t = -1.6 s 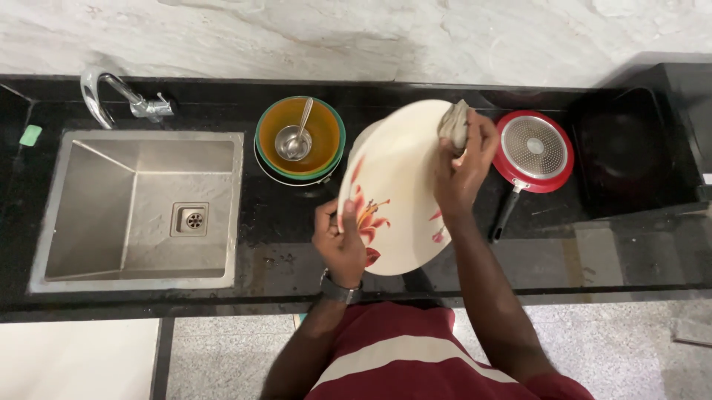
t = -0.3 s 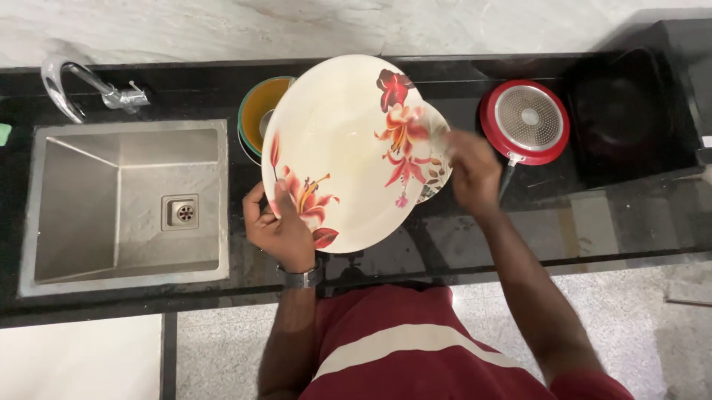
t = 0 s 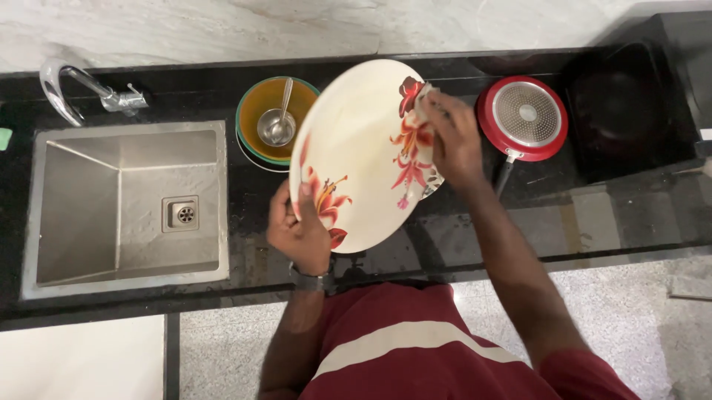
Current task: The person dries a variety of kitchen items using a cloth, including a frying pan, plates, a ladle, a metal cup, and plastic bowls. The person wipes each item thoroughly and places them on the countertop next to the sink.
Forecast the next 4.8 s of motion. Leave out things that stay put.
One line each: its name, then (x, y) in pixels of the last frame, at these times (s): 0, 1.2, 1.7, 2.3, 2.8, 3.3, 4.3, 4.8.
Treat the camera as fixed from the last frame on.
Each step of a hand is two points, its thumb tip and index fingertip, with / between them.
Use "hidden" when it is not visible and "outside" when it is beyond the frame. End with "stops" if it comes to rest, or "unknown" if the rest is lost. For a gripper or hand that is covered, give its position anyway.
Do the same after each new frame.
cream plate with red lilies: (358, 156) (360, 151) (435, 153) (434, 177) (409, 160) (391, 152) (389, 170) (397, 174)
small grey cloth: (424, 104) (411, 223) (560, 144) (453, 107) (376, 185) (411, 233) (435, 128) (415, 118)
left hand: (304, 189)/(296, 178) (314, 172)/(297, 150) (335, 164)/(357, 154) (382, 189)/(384, 207) (349, 183)/(374, 183) (319, 166)/(339, 157) (340, 185)/(360, 187) (377, 191)/(374, 209)
right hand: (443, 132)/(430, 103) (409, 221)/(415, 215) (534, 147)/(560, 131) (453, 131)/(461, 101) (381, 215)/(373, 201) (422, 242)/(415, 228) (436, 143)/(442, 122) (409, 138)/(406, 117)

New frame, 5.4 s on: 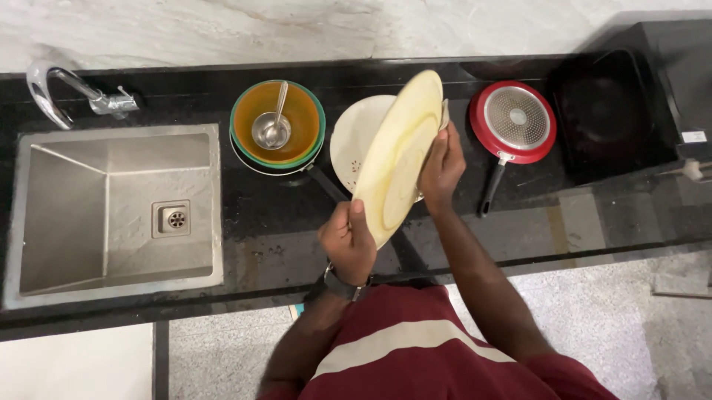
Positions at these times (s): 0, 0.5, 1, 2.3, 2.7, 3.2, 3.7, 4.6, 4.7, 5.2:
cream plate with red lilies: (398, 158) (339, 125) (387, 158) (530, 230) (544, 230) (543, 231) (541, 223) stops
cream plate with blue flowers: (358, 139) (358, 139) (358, 139) (358, 139) (358, 139) (410, 155) (479, 152) (439, 186) (445, 184) (439, 159)
small grey cloth: (444, 116) (369, 212) (440, 224) (529, 298) (533, 297) (527, 299) (542, 294) (423, 145) (447, 121) (415, 162)
left hand: (357, 203)/(362, 220) (328, 242)/(330, 221) (308, 198)/(329, 187) (475, 238)/(474, 243) (424, 214)/(422, 198) (405, 204)/(410, 193) (423, 191)/(425, 177) (388, 194)/(391, 190) (392, 198)/(395, 194) (385, 192)/(387, 192)
right hand: (442, 133)/(442, 116) (367, 211)/(364, 215) (448, 224)/(442, 216) (530, 291)/(528, 293) (538, 287)/(537, 290) (532, 287)/(530, 289) (555, 290)/(550, 288) (421, 150)/(421, 141) (444, 129)/(444, 128) (415, 177)/(416, 161)

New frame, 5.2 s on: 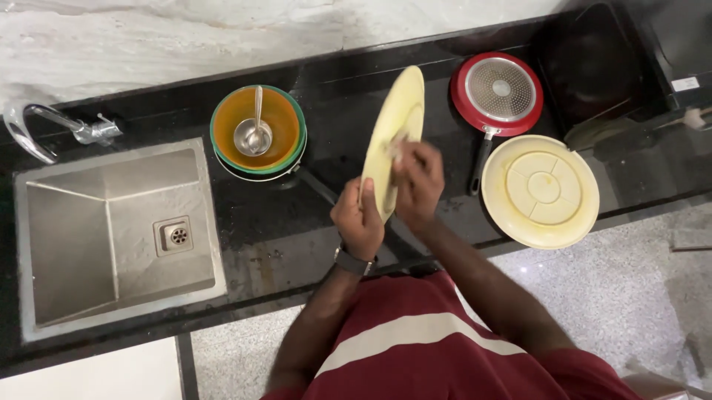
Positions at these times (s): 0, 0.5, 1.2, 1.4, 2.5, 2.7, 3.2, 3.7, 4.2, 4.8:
cream plate with blue flowers: (395, 139) (367, 146) (385, 158) (383, 150) (368, 143) (359, 144) (335, 148) (377, 145) (385, 169) (357, 123)
small grey cloth: (397, 147) (404, 188) (388, 110) (423, 88) (363, 131) (346, 188) (374, 209) (356, 178) (421, 97) (388, 203)
left hand: (370, 181)/(373, 180) (316, 172)/(332, 178) (354, 186)/(360, 184) (349, 189)/(357, 190) (314, 175)/(327, 191) (298, 175)/(318, 180) (285, 178)/(302, 192) (339, 186)/(348, 196) (359, 200)/(354, 221) (326, 228)/(331, 224)
right hand: (400, 161)/(398, 145) (410, 199)/(407, 189) (396, 122)/(391, 109) (426, 104)/(424, 87) (379, 149)/(366, 132) (364, 198)/(350, 192) (394, 223)/(380, 217) (358, 181)/(349, 167) (421, 105)/(420, 97) (401, 168)/(379, 159)

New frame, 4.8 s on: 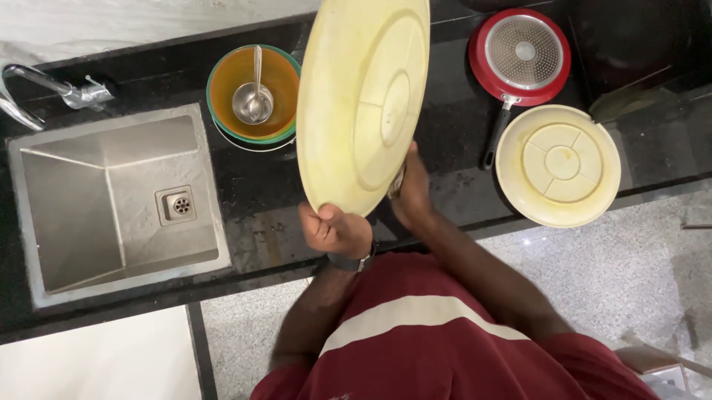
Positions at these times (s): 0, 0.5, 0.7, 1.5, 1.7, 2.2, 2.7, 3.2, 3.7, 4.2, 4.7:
cream plate with blue flowers: (364, 94) (355, 92) (368, 115) (377, 142) (382, 141) (395, 152) (395, 155) (415, 156) (403, 178) (390, 176) (391, 149)
small grey cloth: (396, 181) (444, 169) (469, 168) (393, 223) (411, 191) (356, 185) (421, 70) (372, 113) (373, 155) (426, 104) (450, 114)
left hand: (329, 211)/(335, 204) (269, 169)/(287, 150) (260, 157)/(280, 148) (313, 171)/(328, 147) (324, 173)/(337, 149) (323, 178)/(348, 165) (361, 182)/(357, 162) (374, 177)/(369, 152) (371, 182)/(371, 163) (358, 186)/(356, 166) (330, 180)/(321, 164)
right hand: (411, 143)/(387, 133) (442, 137)/(427, 129) (446, 148)/(445, 125) (398, 225)/(383, 210) (397, 201)/(403, 182) (361, 212)/(344, 198) (413, 92)/(430, 57) (380, 152)/(375, 117) (371, 149)/(385, 148) (448, 94)/(442, 99) (475, 89)/(461, 98)

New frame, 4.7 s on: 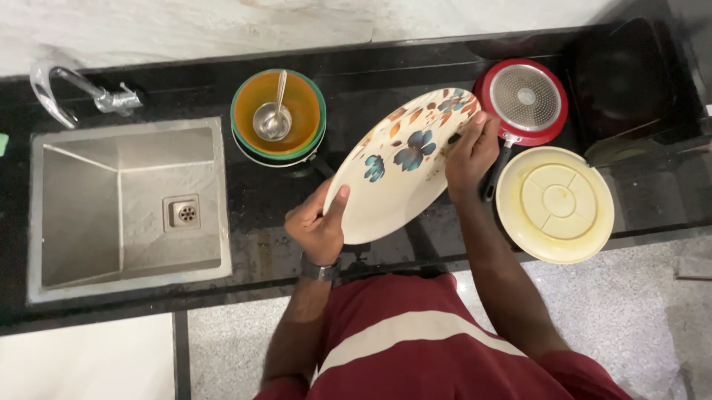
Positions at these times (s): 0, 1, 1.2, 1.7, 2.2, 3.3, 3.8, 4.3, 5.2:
cream plate with blue flowers: (402, 166) (387, 148) (391, 150) (419, 163) (395, 154) (376, 137) (369, 129) (368, 135) (373, 147)
small grey cloth: (456, 139) (439, 125) (442, 113) (382, 120) (373, 228) (419, 160) (397, 184) (395, 183) (381, 213)
left hand: (344, 188)/(337, 173) (328, 173)/(323, 158) (328, 171)/(325, 158) (354, 172)/(360, 162) (325, 166)/(333, 157) (328, 180)/(322, 164) (314, 175)/(315, 162) (309, 172)/(313, 161) (313, 165)/(315, 156)
right hand: (480, 118)/(467, 126) (429, 147)/(464, 105) (426, 150)/(452, 114) (390, 157)/(379, 129) (417, 242)/(380, 238) (416, 175)/(412, 156) (396, 201)/(396, 198) (402, 199)/(388, 185) (391, 222)/(380, 220)

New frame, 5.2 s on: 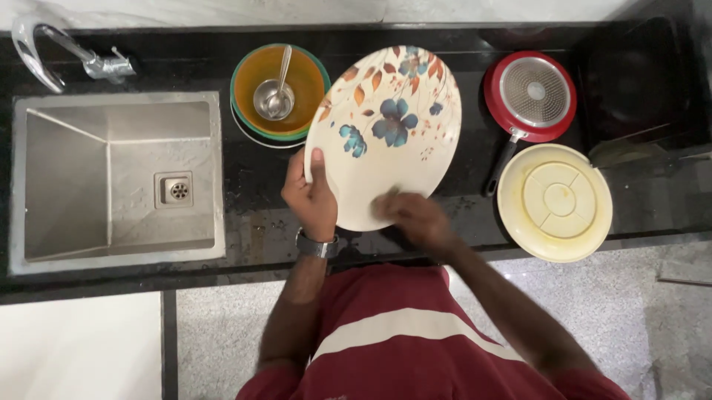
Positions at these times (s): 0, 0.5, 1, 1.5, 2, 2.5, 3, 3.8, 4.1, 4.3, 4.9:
cream plate with blue flowers: (383, 138) (410, 168) (385, 149) (460, 177) (564, 245) (545, 233) (547, 229) (539, 219) stops
small grey cloth: (385, 206) (406, 128) (369, 226) (418, 229) (418, 229) (418, 229) (418, 229) (373, 227) (367, 215) stops
small steel ladle: (281, 79) (281, 79) (281, 79) (281, 79) (281, 79) (281, 79) (281, 79) (281, 79) (281, 79) (290, 76) (323, 151)
left hand: (318, 152)/(320, 143) (364, 168)/(364, 159) (336, 161)/(333, 150) (409, 211)/(416, 199) (511, 284)/(533, 288) (494, 257)/(509, 263) (487, 244)/(504, 244) (289, 174)/(287, 176) (280, 101)/(275, 98) (288, 95)/(283, 97) (325, 158)/(333, 161)
right hand: (393, 216)/(382, 213) (409, 142)/(401, 127) (378, 240)/(364, 235) (501, 201)/(476, 186) (623, 300)/(611, 277) (570, 285)/(569, 271) (558, 282)/(569, 281) (387, 237)/(382, 223) (381, 222)/(379, 205) stops

